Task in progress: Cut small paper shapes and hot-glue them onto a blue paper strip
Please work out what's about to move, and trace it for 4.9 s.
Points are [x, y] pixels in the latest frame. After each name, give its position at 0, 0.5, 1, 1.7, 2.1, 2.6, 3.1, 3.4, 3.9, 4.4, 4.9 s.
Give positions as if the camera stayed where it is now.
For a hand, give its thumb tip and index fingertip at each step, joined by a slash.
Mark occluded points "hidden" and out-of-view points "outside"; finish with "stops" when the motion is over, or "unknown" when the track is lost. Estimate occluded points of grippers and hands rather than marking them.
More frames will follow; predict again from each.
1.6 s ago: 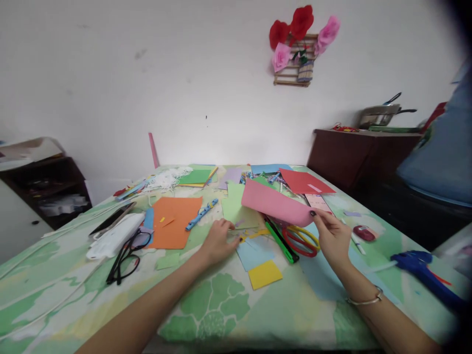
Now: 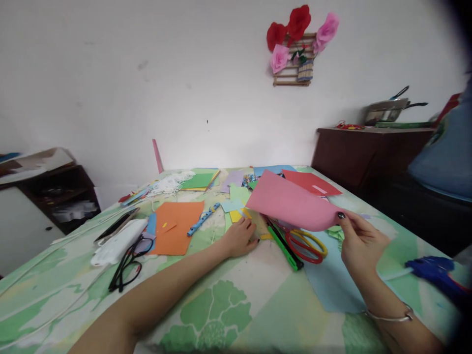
pink paper sheet: [291, 203] [292, 202] [289, 198] [268, 251] [254, 287] stops
decorated blue paper strip: [204, 218] [204, 218] [204, 218] [204, 218] [204, 218] [204, 218] [204, 218] [204, 218] [208, 216] [245, 196] [252, 206]
tiny green paper cutout: hidden hidden hidden hidden [243, 216] [245, 216] [251, 221] [256, 219] [258, 220] [260, 217] [256, 222]
left hand: [259, 240]/[256, 234] [256, 234]/[250, 240] [244, 205]/[241, 205] [235, 218]/[238, 217] [243, 216]/[240, 217] [243, 215]/[245, 213] [251, 226]/[251, 218] [222, 213]/[225, 211] [205, 223]/[201, 224] [237, 213]/[231, 213] [253, 223]/[245, 221]

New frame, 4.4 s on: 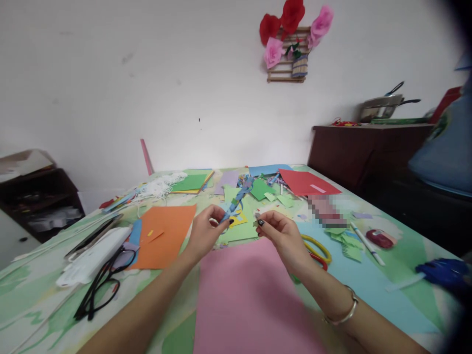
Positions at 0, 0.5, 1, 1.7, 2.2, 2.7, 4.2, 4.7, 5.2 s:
decorated blue paper strip: [236, 202] [245, 214] [250, 218] [251, 218] [242, 243] [236, 234] stops
blue hot glue gun: [446, 275] [446, 275] [446, 275] [446, 275] [446, 275] [446, 275] [446, 275] [399, 268] [349, 260]
tiny green paper cutout: [256, 223] [252, 230] [250, 232] [250, 233] [251, 235] [246, 236] [241, 250] [250, 238] [256, 242]
left hand: [230, 219]/[224, 218] [248, 231]/[240, 228] [253, 236]/[246, 232] [253, 234]/[253, 229] [245, 246]/[240, 239] [239, 242]/[238, 237] [239, 256]/[240, 259] [242, 242]/[248, 245] [244, 250]/[254, 244]
right hand: [259, 221]/[260, 222] [255, 227]/[256, 226] [253, 230]/[255, 231] [253, 232]/[255, 231] [258, 235]/[258, 231] [256, 237]/[254, 233] unknown

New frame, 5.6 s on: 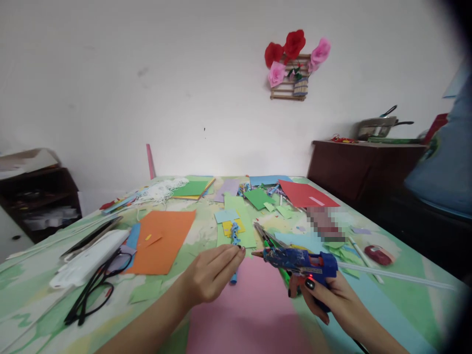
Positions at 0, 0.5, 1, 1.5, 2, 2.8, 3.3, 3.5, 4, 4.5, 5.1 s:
blue hot glue gun: [302, 265] [293, 261] [289, 262] [289, 261] [290, 262] [290, 264] [292, 265] [292, 264] [293, 266] stops
tiny green paper cutout: [246, 252] [252, 259] [251, 262] stops
right hand: [302, 276]/[293, 292] [301, 282]/[299, 301] [298, 283]/[303, 305] [298, 284]/[303, 304] [298, 284]/[302, 305] [298, 285]/[302, 307] [300, 289]/[305, 309] [300, 285]/[304, 305] [299, 288]/[302, 307] stops

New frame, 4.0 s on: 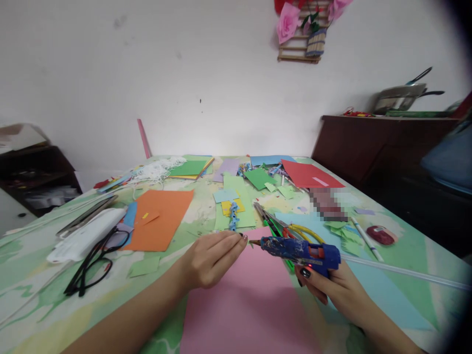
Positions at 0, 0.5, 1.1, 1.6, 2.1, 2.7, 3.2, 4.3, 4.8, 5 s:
decorated blue paper strip: [233, 222] [233, 222] [233, 222] [233, 222] [233, 222] [233, 222] [232, 230] [261, 212] stops
blue hot glue gun: [303, 254] [303, 255] [304, 256] [368, 271] [460, 292] stops
tiny green paper cutout: [251, 245] [249, 244] [249, 243] [250, 242] [254, 245] [247, 241] [261, 220] [258, 225] [258, 225] hidden
left hand: [235, 253]/[249, 245] [234, 252]/[246, 245] [236, 249]/[247, 244] [238, 247]/[247, 245] [247, 245]/[250, 251] [245, 245]/[244, 249] [240, 239]/[224, 245] [256, 245]/[252, 239] [258, 248]/[255, 241] [259, 248]/[255, 242]

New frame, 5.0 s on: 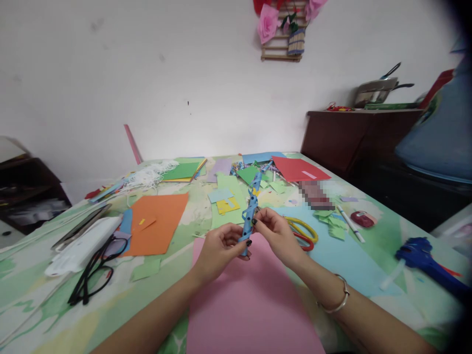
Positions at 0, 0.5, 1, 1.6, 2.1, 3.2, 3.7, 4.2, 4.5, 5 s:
decorated blue paper strip: [251, 209] [251, 210] [251, 209] [251, 208] [253, 208] [204, 200] [199, 206] stops
small orange paper piece: [147, 224] [147, 224] [147, 224] [147, 224] [147, 224] [147, 224] [147, 224] [147, 224] [144, 224] [206, 220]
left hand: [253, 241]/[249, 235] [252, 241]/[249, 235] [253, 242]/[248, 236] [251, 248]/[250, 237] [255, 250]/[252, 237] [201, 213]/[198, 208] [213, 245]/[213, 237] [197, 220]/[196, 217] [148, 222]/[146, 221] [207, 221]/[207, 224]
right hand: [253, 220]/[258, 223] [252, 220]/[259, 222] [255, 220]/[257, 221] [252, 223]/[258, 217] [255, 223]/[261, 212] [271, 226]/[272, 217] [268, 228]/[273, 217] [269, 225]/[277, 213] [270, 224]/[277, 217] [259, 220]/[258, 216]

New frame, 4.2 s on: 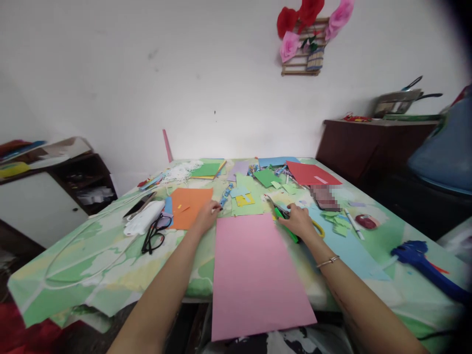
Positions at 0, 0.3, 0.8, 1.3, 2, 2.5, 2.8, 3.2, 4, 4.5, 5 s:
small orange paper piece: [184, 208] [183, 208] [232, 207] [265, 232] [257, 218] [260, 219] [260, 219] [259, 221] [260, 221] [260, 222] [262, 225]
left hand: [222, 208]/[220, 206] [185, 207]/[184, 206] [232, 208]/[231, 211] [260, 230]/[263, 224] [254, 228]/[254, 224] [258, 230]/[258, 227] [259, 231]/[257, 229] [261, 231]/[258, 230] [261, 232]/[256, 233] [261, 232]/[250, 229] [259, 236]/[248, 234]
right hand: [280, 218]/[288, 210] [281, 218]/[288, 213] [273, 210]/[271, 208] [271, 225]/[269, 223] [264, 233]/[263, 226] [264, 230]/[264, 229] [264, 230]/[265, 230] [263, 231]/[267, 232] [264, 232]/[268, 234] [263, 231]/[269, 233] [263, 238]/[266, 224]

